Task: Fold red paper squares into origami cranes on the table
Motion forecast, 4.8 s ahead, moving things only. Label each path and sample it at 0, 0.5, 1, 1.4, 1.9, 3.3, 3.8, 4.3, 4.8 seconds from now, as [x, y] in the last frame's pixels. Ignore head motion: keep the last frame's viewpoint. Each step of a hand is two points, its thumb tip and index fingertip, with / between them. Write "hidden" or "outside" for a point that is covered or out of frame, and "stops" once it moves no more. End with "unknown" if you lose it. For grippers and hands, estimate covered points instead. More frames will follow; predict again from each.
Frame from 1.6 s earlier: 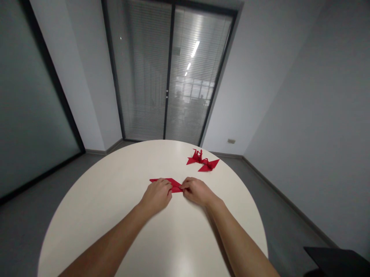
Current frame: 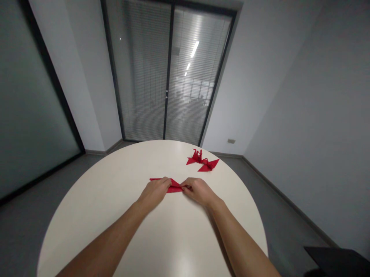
left hand: [169, 186]/[174, 187] [166, 185]/[171, 186] [170, 189]/[173, 185] [166, 183]/[169, 184] [168, 182]/[170, 179] [172, 186]/[176, 181] [176, 194]/[180, 185] [171, 190]/[177, 188] [170, 186]/[171, 189]

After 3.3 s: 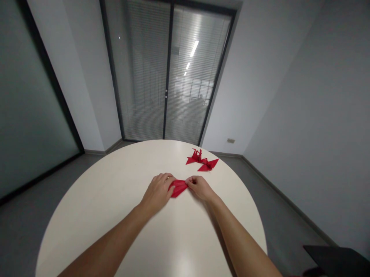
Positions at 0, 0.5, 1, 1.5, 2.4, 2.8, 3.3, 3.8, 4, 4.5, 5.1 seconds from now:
left hand: [173, 186]/[176, 181] [176, 194]/[180, 185] [171, 190]/[177, 187] [170, 186]/[171, 189] [173, 189]/[173, 190] [174, 191]/[176, 187] [175, 191]/[178, 194] [175, 191]/[181, 190] [174, 193]/[182, 195] [171, 191]/[180, 190] [173, 190]/[174, 193]
right hand: [185, 182]/[186, 186] [187, 183]/[182, 181] [181, 192]/[178, 191] [183, 191]/[181, 192] [189, 197]/[182, 200] [188, 193]/[176, 187] [183, 193]/[180, 195] [184, 187]/[179, 188] [184, 188]/[180, 188] [183, 189]/[177, 187] [183, 190]/[181, 191]

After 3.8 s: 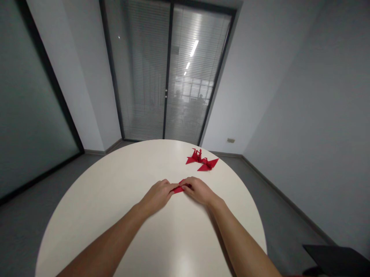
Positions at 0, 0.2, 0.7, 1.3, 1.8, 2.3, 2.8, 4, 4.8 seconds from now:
left hand: [175, 191]/[180, 189] [174, 192]/[182, 194] [171, 191]/[180, 189] [173, 189]/[174, 193] [174, 190]/[173, 192] [172, 187]/[173, 189] [171, 188]/[171, 192] [170, 190]/[175, 189] [171, 188]/[174, 188]

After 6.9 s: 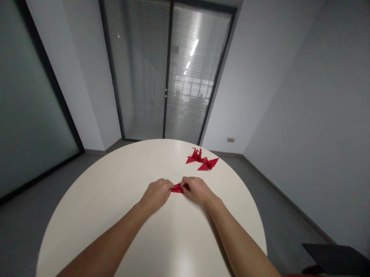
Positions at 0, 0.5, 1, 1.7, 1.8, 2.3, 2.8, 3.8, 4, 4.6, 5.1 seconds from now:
left hand: [170, 189]/[173, 191] [168, 190]/[171, 194] [167, 192]/[172, 191] [174, 195]/[176, 188] [174, 196]/[176, 187] [173, 193]/[175, 189] [170, 191]/[178, 188] [171, 192]/[176, 189] [171, 192]/[176, 189] [172, 193]/[177, 190] [173, 188]/[174, 189]
right hand: [185, 188]/[182, 189] [183, 192]/[182, 192] [187, 189]/[184, 192] [179, 187]/[182, 176] [181, 186]/[185, 175] [179, 189]/[177, 176] [183, 189]/[175, 181] [181, 190]/[177, 186] [182, 190]/[178, 186] [181, 191]/[177, 189] [181, 187]/[182, 191]

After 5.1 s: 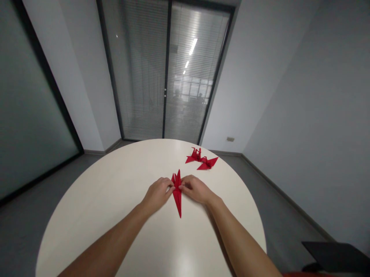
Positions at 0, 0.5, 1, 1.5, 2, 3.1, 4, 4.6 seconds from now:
red folded origami paper: [177, 192] [178, 192] [178, 193] [177, 192] [178, 189] [179, 189] [176, 182] [176, 181]
left hand: [173, 187]/[174, 188] [173, 187]/[176, 180] [175, 190]/[177, 189] [174, 189]/[176, 188] [173, 186]/[175, 185] [173, 190]/[177, 187] [174, 187]/[175, 189] [173, 187]/[175, 181]
right hand: [181, 187]/[182, 191] [181, 187]/[177, 175] [180, 191]/[175, 185] [180, 187]/[177, 185] [180, 182]/[176, 180] [187, 189]/[174, 183] [180, 187]/[177, 183] [180, 185]/[179, 179]

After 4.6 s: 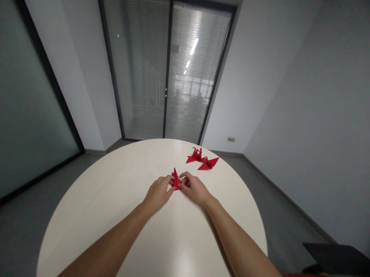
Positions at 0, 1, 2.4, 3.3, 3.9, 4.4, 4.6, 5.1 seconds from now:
left hand: [173, 187]/[175, 182] [176, 190]/[179, 191] [173, 188]/[173, 171] [171, 190]/[174, 187] [174, 187]/[176, 186] [173, 187]/[176, 183] stops
right hand: [180, 185]/[179, 179] [179, 190]/[172, 181] [177, 188]/[178, 179] [178, 190]/[179, 190] [178, 185]/[180, 180] stops

